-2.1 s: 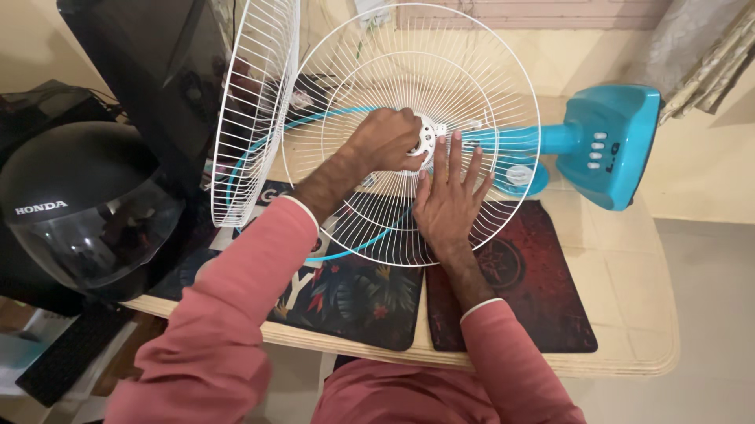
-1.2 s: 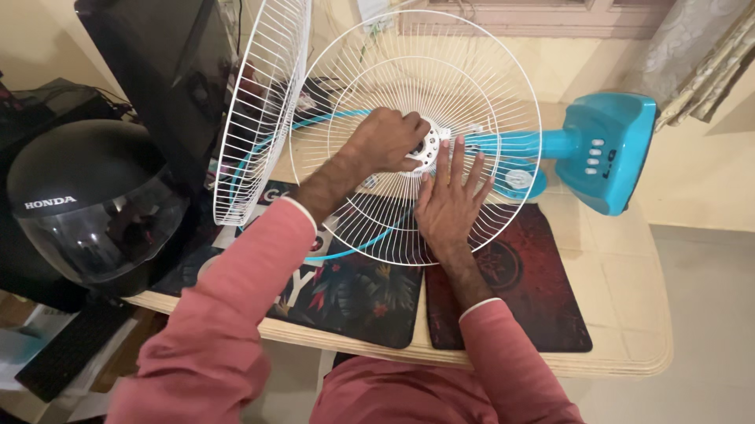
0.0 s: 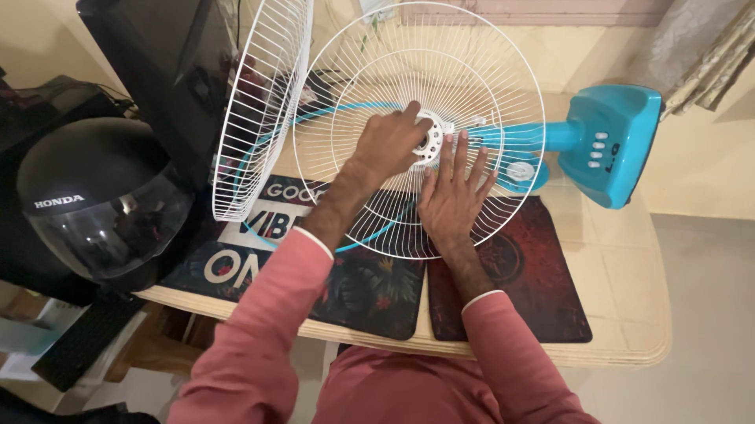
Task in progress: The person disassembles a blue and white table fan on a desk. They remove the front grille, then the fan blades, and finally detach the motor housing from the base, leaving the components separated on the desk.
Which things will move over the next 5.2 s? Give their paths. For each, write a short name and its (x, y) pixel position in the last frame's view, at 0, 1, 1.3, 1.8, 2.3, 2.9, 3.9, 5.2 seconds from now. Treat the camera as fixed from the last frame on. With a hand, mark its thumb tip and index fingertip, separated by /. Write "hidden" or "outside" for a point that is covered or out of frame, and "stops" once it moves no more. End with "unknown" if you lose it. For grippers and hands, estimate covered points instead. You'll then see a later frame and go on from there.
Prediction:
left hand: (418, 157)/(426, 125) (439, 141)/(407, 134) (425, 166)/(412, 119) (424, 161)/(414, 127) (448, 140)/(412, 138) (422, 159)/(412, 137) (443, 151)/(409, 151) (429, 134)/(401, 140)

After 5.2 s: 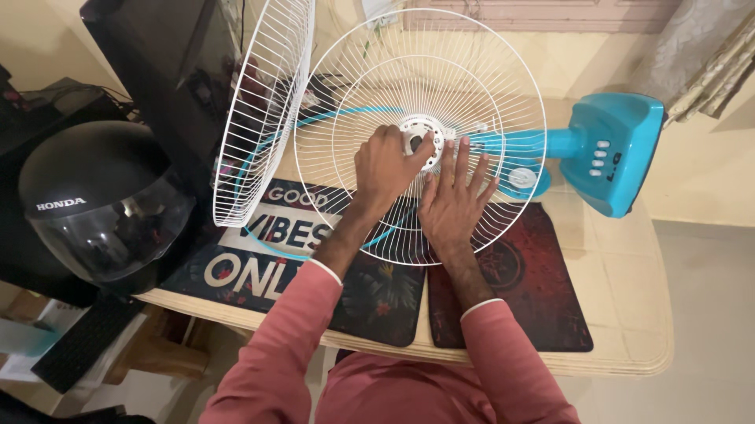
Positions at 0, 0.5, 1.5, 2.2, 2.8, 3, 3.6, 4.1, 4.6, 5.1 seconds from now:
white front wire grille with open centre ring: (267, 104) (267, 104) (267, 104) (291, 114) (320, 42) (338, 23) (417, 8) (458, 56) (465, 63) (453, 66)
white plastic lock nut: (416, 144) (401, 159) (377, 146) (409, 163) stops
left hand: (431, 139)/(402, 144) (418, 170)/(393, 142) (416, 168)/(398, 137) (424, 169)/(400, 146) (424, 173)/(400, 149) stops
right hand: (430, 175)/(450, 143) (429, 174)/(449, 146) (373, 149)/(385, 131) (298, 142)/(337, 133) (414, 31)/(419, 24) outside outside/(533, 1) (512, 1)/(507, 12) (518, 30)/(511, 34) (522, 93)/(530, 72)

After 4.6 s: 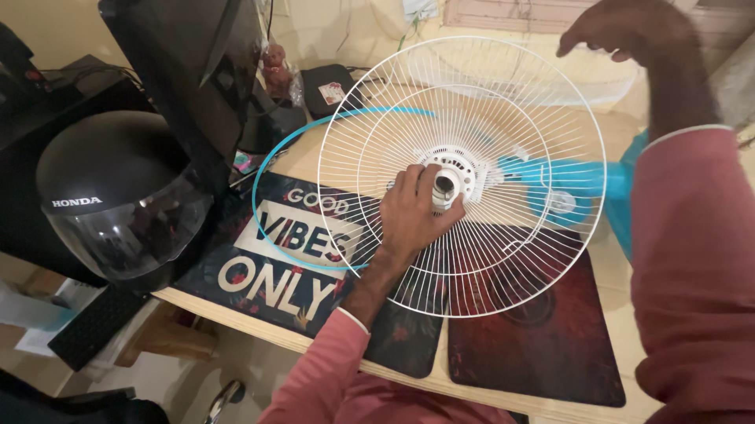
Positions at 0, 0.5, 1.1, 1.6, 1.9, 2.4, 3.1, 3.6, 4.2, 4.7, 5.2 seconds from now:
white front wire grille with open centre ring: (519, 77) (503, 75) (533, 24) (528, 5) (521, 9) (526, 3) stops
right hand: (579, 36)/(569, 39) (573, 105)/(584, 81) outside outside outside (589, 34)/outside (572, 105)/(580, 77) (575, 84)/(574, 105) (575, 86)/(576, 104) (565, 115)/(557, 101) (568, 24)/(563, 20)

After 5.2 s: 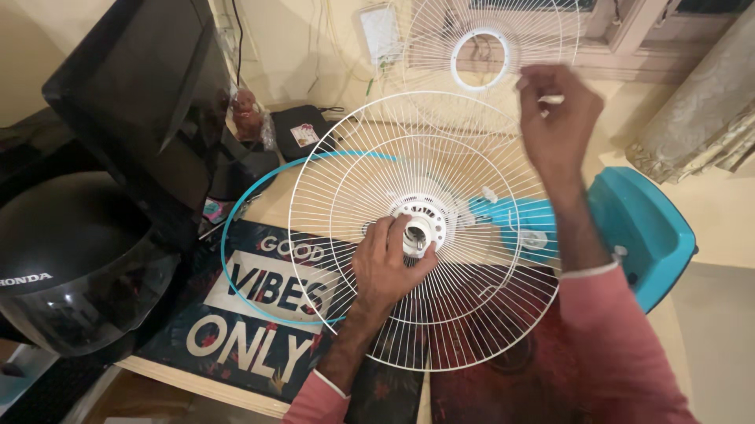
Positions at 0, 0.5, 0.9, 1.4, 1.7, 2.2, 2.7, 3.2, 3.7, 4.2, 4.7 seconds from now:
white plastic lock nut: (415, 236) (413, 236) (415, 237) (413, 249) (391, 273) (267, 275) (334, 218) (348, 227) (348, 230) stops
left hand: (430, 245)/(405, 219) (427, 244)/(404, 216) (423, 250)/(405, 218) (424, 260)/(404, 222) (404, 268)/(385, 233) (290, 263)/(258, 241) (332, 218)/(325, 195) (354, 230)/(345, 208) (361, 229)/(351, 219) (371, 207)/(362, 192) (345, 199)/(336, 179)
right hand: (527, 82)/(521, 78) (433, 223)/(426, 213) (438, 243)/(429, 209) (401, 298)/(439, 210) (408, 268)/(433, 212) (405, 272)/(425, 219) stops

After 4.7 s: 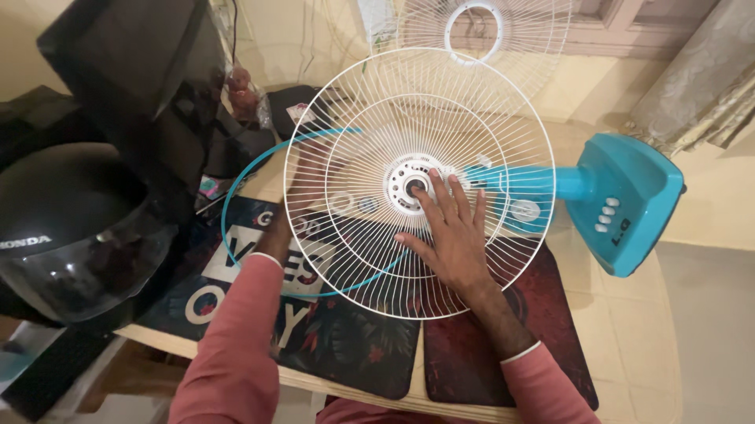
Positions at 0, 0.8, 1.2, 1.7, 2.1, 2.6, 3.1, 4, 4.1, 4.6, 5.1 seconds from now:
translucent three-blade fan propeller: (352, 135) (292, 126) (290, 132) (300, 135) (297, 134) (260, 118) (249, 181) (245, 191) stops
left hand: (340, 175)/(331, 156) (262, 165)/(252, 141) (294, 193)/(276, 164) (335, 195)/(327, 166) (291, 181)/(266, 157) (227, 157)/(209, 117) (281, 235)/(235, 226) (348, 203)/(352, 188) (350, 201)/(352, 183) (305, 193)/(305, 171) (297, 250)/(290, 209)

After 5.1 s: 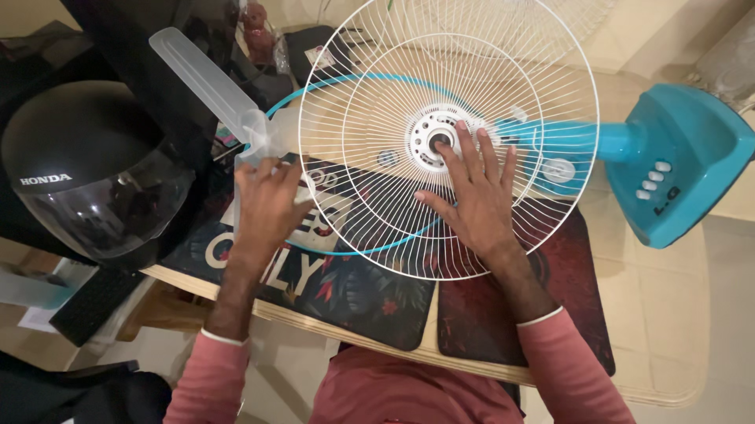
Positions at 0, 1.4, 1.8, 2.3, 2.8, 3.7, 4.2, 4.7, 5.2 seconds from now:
white rear wire grille with perforated hub: (442, 138) (449, 113) (452, 105) (449, 108) (443, 127) (441, 119) (441, 123) (443, 122) outside
blue fan base with white motor housing: (630, 146) (630, 146) (630, 146) (618, 113) (608, 123) (609, 116) (618, 120) (621, 121) (586, 117)
left hand: (311, 202)/(304, 159) (321, 120)/(319, 100) (333, 121)/(349, 109) (414, 141)/(417, 117) (421, 144)/(422, 119) (417, 149)/(415, 120) stops
right hand: (417, 197)/(442, 146) (422, 171)/(470, 104) (443, 145)/(472, 103) (444, 146)/(473, 105) (448, 158)/(513, 114) (522, 157)/(553, 127) (525, 178)/(522, 178) (529, 179)/(535, 174) (617, 67)/(628, 55)

